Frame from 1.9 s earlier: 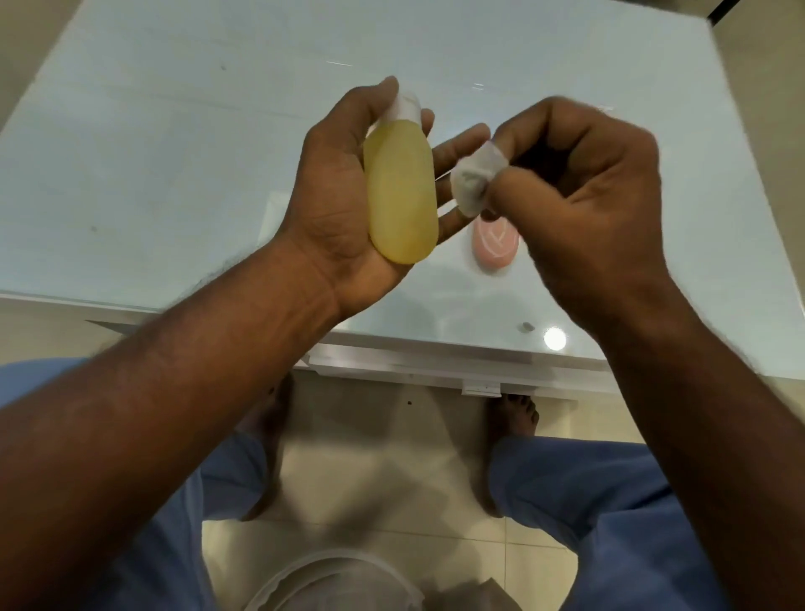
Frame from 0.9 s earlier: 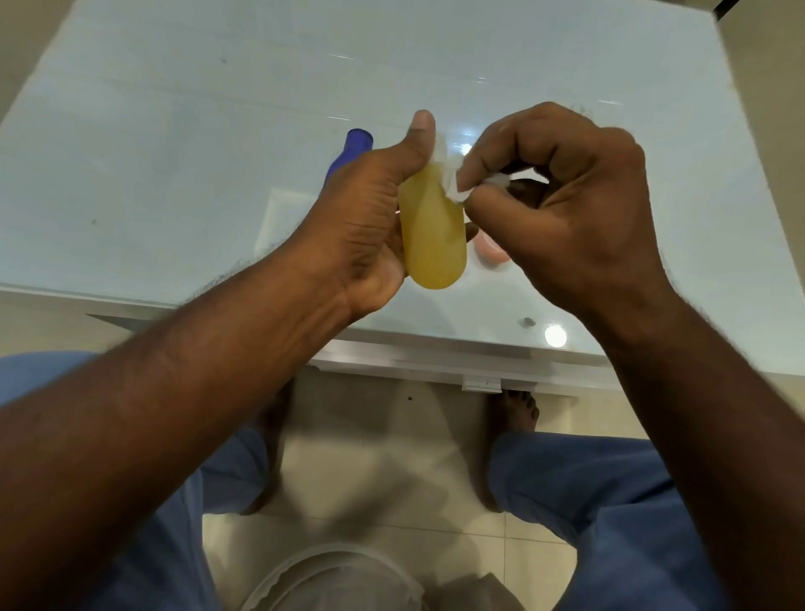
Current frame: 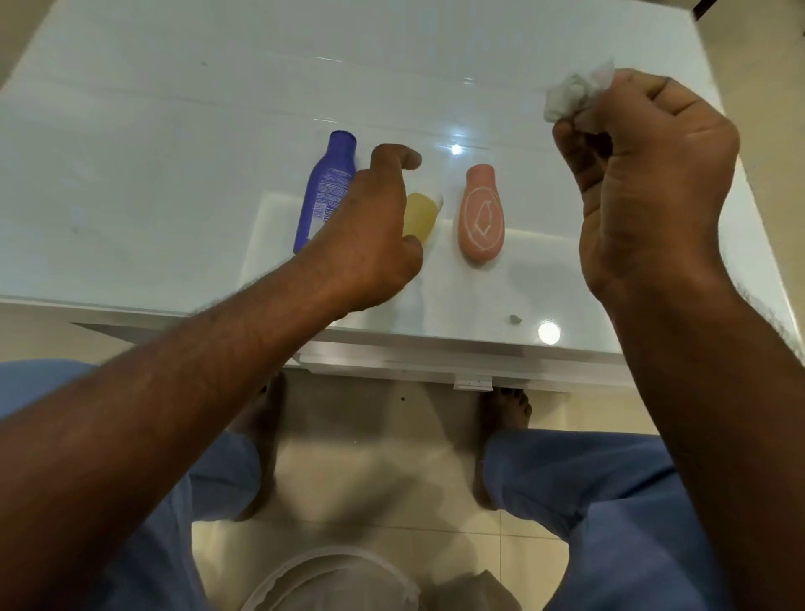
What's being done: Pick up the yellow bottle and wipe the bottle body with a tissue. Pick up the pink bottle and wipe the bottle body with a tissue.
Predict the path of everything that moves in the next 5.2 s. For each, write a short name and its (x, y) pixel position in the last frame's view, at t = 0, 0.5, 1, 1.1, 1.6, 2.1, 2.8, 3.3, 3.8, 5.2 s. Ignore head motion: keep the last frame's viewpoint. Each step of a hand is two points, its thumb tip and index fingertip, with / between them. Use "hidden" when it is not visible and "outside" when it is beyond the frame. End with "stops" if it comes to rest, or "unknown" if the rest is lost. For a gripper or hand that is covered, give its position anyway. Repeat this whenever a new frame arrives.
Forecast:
yellow bottle with white cap: (415, 222) (402, 211) (397, 193) stops
pink bottle: (481, 214) (481, 214) (481, 214) (481, 214) (481, 214) (475, 216) (444, 182) (413, 182) (400, 171) (390, 169)
crumpled white tissue: (576, 97) (561, 99) (478, 157) (488, 174) (513, 239) (502, 238) (476, 211) (446, 208) (458, 184) (395, 224)
left hand: (419, 244)/(417, 153) (400, 274)/(412, 193) (409, 262)/(411, 182) (417, 257)/(412, 175) (504, 245)/(473, 179) (472, 219)/(450, 177) (425, 186)/(431, 167) (421, 110)/(400, 143) (399, 101)/(428, 138) (385, 123)/(425, 163)
right hand: (577, 105)/(572, 101) (569, 102)/(560, 102) (496, 156)/(481, 153) (499, 171)/(487, 167) (518, 238)/(517, 202) (503, 242)/(492, 224) (470, 210)/(459, 209) (454, 202)/(432, 194) (471, 178)/(451, 168) (404, 224)/(400, 211)

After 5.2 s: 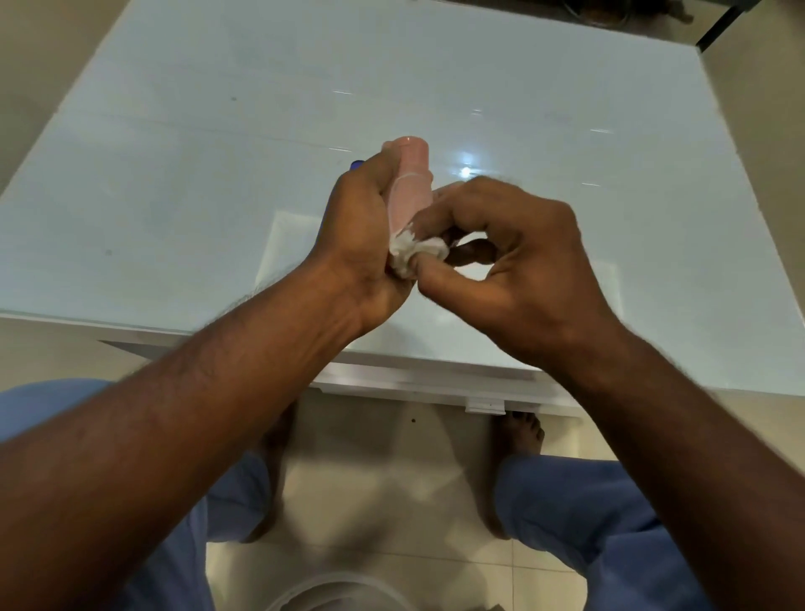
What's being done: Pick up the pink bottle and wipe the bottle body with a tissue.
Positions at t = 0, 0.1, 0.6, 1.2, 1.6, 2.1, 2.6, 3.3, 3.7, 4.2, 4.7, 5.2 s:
pink bottle: (409, 199) (412, 200) (411, 208) (420, 208) (424, 212) (420, 209) (418, 206) (420, 200) (413, 203) (434, 214) (419, 195) (394, 172)
crumpled white tissue: (414, 252) (410, 270) (441, 223) (453, 202) (480, 163) (442, 210) (430, 236) (449, 227) (430, 248) (463, 186) (464, 199) (418, 291)
left hand: (406, 157)/(443, 194) (416, 150)/(453, 194) (394, 153)/(446, 186) (419, 149)/(456, 174) (429, 155)/(467, 176) (432, 159)/(466, 191) (439, 156)/(454, 194) (434, 144)/(438, 176) (433, 145)/(428, 170) (447, 157)/(459, 175) (437, 139)/(433, 155) (391, 115)/(405, 138)
right hand: (423, 252)/(419, 240) (420, 263)/(413, 258) (448, 226)/(447, 214) (459, 212)/(459, 203) (489, 184)/(485, 169) (462, 217)/(453, 209) (450, 229)/(442, 225) (468, 222)/(466, 218) (445, 248)/(444, 242) (472, 198)/(477, 186) (487, 200)/(480, 188) (438, 276)/(422, 274)

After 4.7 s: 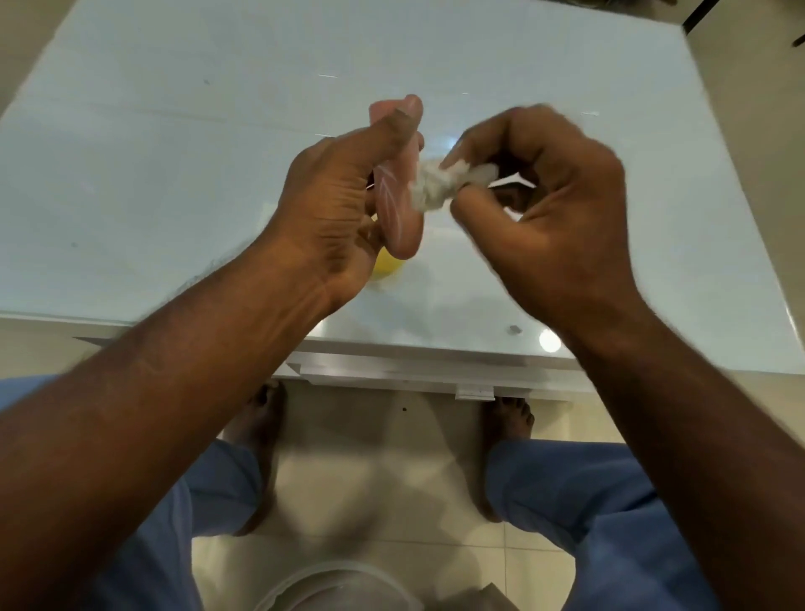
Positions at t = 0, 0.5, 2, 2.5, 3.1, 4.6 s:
pink bottle: (398, 180) (371, 156) (364, 163) (356, 165) (428, 128) (446, 187)
crumpled white tissue: (443, 183) (399, 279) (397, 217) (383, 234) (496, 125) (491, 136)
left hand: (414, 120)/(411, 139) (365, 95)/(382, 121) (328, 110)/(380, 130) (318, 113)/(379, 136) (364, 154)/(405, 164) (407, 154)/(423, 203)
right hand: (467, 183)/(459, 170) (419, 263)/(403, 262) (419, 222)/(418, 215) (394, 246)/(396, 242) (502, 127)/(508, 136) (502, 132)/(506, 145)

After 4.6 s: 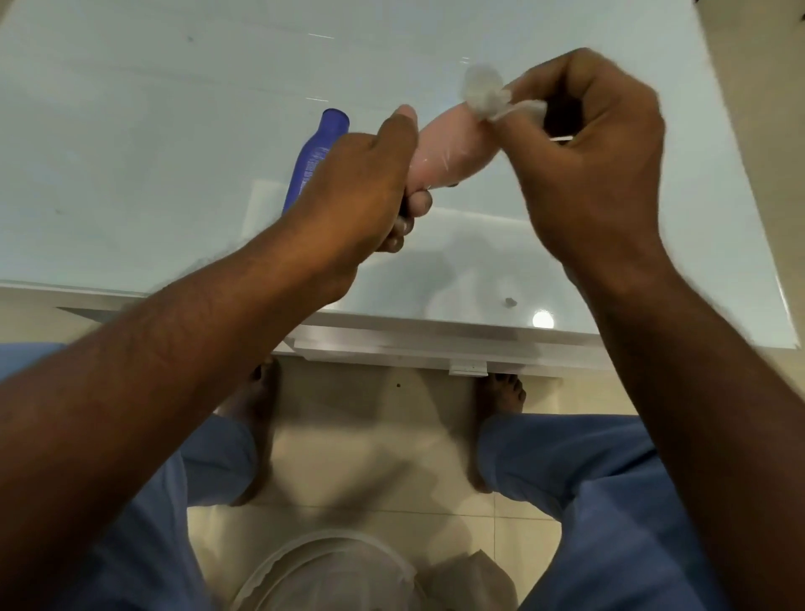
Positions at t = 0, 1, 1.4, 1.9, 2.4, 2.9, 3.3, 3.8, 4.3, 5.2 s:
pink bottle: (444, 151) (442, 130) (415, 104) (432, 114) (420, 109) (430, 116) (437, 153) (411, 107) (416, 115) (425, 124)
crumpled white tissue: (492, 96) (516, 73) (429, 131) (406, 134) (416, 136) (441, 140) (467, 146) (372, 171) (409, 155) (448, 121)
left hand: (404, 115)/(419, 169) (388, 122)/(441, 167) (363, 107)/(409, 145) (384, 128)/(411, 174) (375, 117)/(409, 158) (385, 105)/(413, 166) (410, 127)/(423, 192) (380, 151)/(397, 152) (377, 95)/(403, 162) (409, 93)/(418, 155)
right hand: (503, 91)/(506, 107) (521, 64)/(524, 105) (443, 135)/(452, 146) (421, 150)/(427, 162) (424, 162)/(431, 171) (473, 130)/(462, 117) (495, 133)/(478, 124) (383, 182)/(372, 144) (423, 153)/(437, 142) (462, 115)/(465, 121)

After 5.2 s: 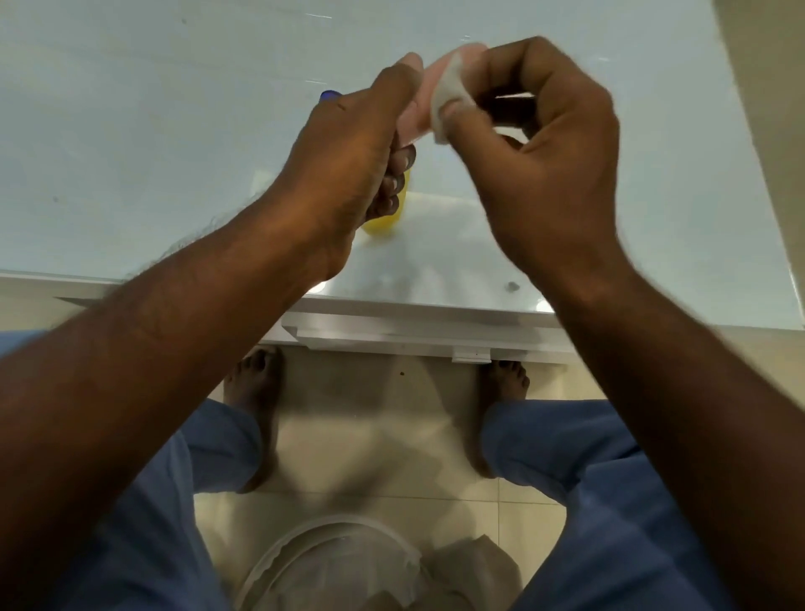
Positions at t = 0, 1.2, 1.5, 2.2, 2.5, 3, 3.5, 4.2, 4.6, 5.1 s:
pink bottle: (425, 101) (409, 115) (409, 94) (407, 109) (419, 115) (407, 92) (477, 128) (404, 69) (403, 77) (376, 132)
crumpled white tissue: (449, 97) (434, 88) (453, 105) (469, 109) (458, 106) (453, 92) (435, 98) (483, 72) (496, 46) (402, 111)
left hand: (409, 68)/(419, 133) (415, 42)/(425, 103) (400, 41)/(423, 83) (403, 59)/(419, 98) (424, 66)/(437, 122) (372, 40)/(399, 77) (397, 45)/(450, 100) (329, 18)/(385, 50) (332, 85)/(357, 109) (380, 103)/(414, 120)
right hand: (463, 90)/(467, 97) (453, 93)/(457, 81) (463, 113)/(462, 97) (483, 105)/(487, 102) (452, 117)/(457, 94) (467, 94)/(460, 66) (441, 95)/(455, 67) (488, 64)/(503, 68) (493, 69)/(496, 50) (419, 118)/(418, 56)

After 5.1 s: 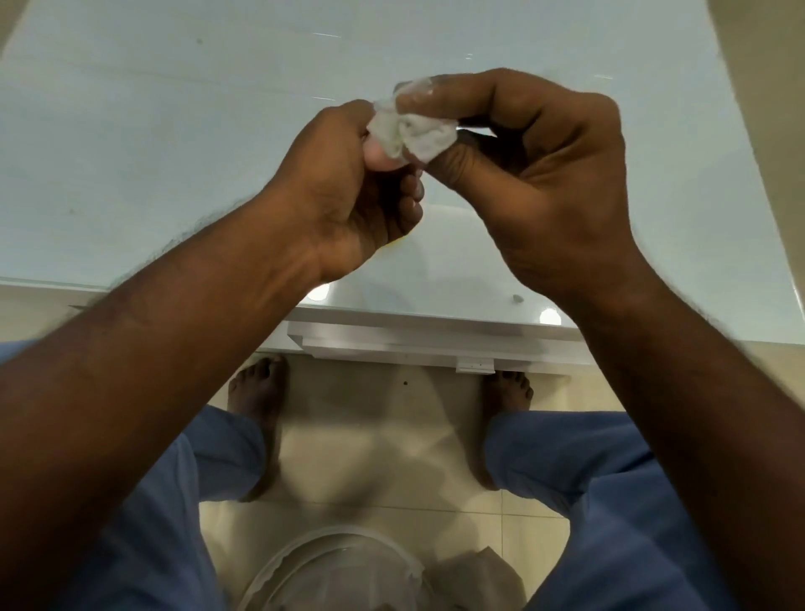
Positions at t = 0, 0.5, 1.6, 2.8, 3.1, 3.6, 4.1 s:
pink bottle: (384, 149) (403, 141) (427, 174) (397, 139) (418, 162) (415, 156) (384, 119)
crumpled white tissue: (410, 130) (461, 114) (453, 119) (418, 159) (444, 128) (434, 143) (416, 152)
left hand: (388, 121)/(421, 138) (414, 107)/(429, 149) (414, 96)/(432, 111) (387, 85)/(402, 110) (412, 97)/(429, 106) (401, 91)/(422, 111) (355, 60)/(357, 76)
right hand: (427, 136)/(427, 78) (468, 112)/(463, 91) (463, 113)/(459, 98) (423, 153)/(429, 155) (447, 118)/(453, 124) (433, 139)/(440, 141) (424, 149)/(427, 152)

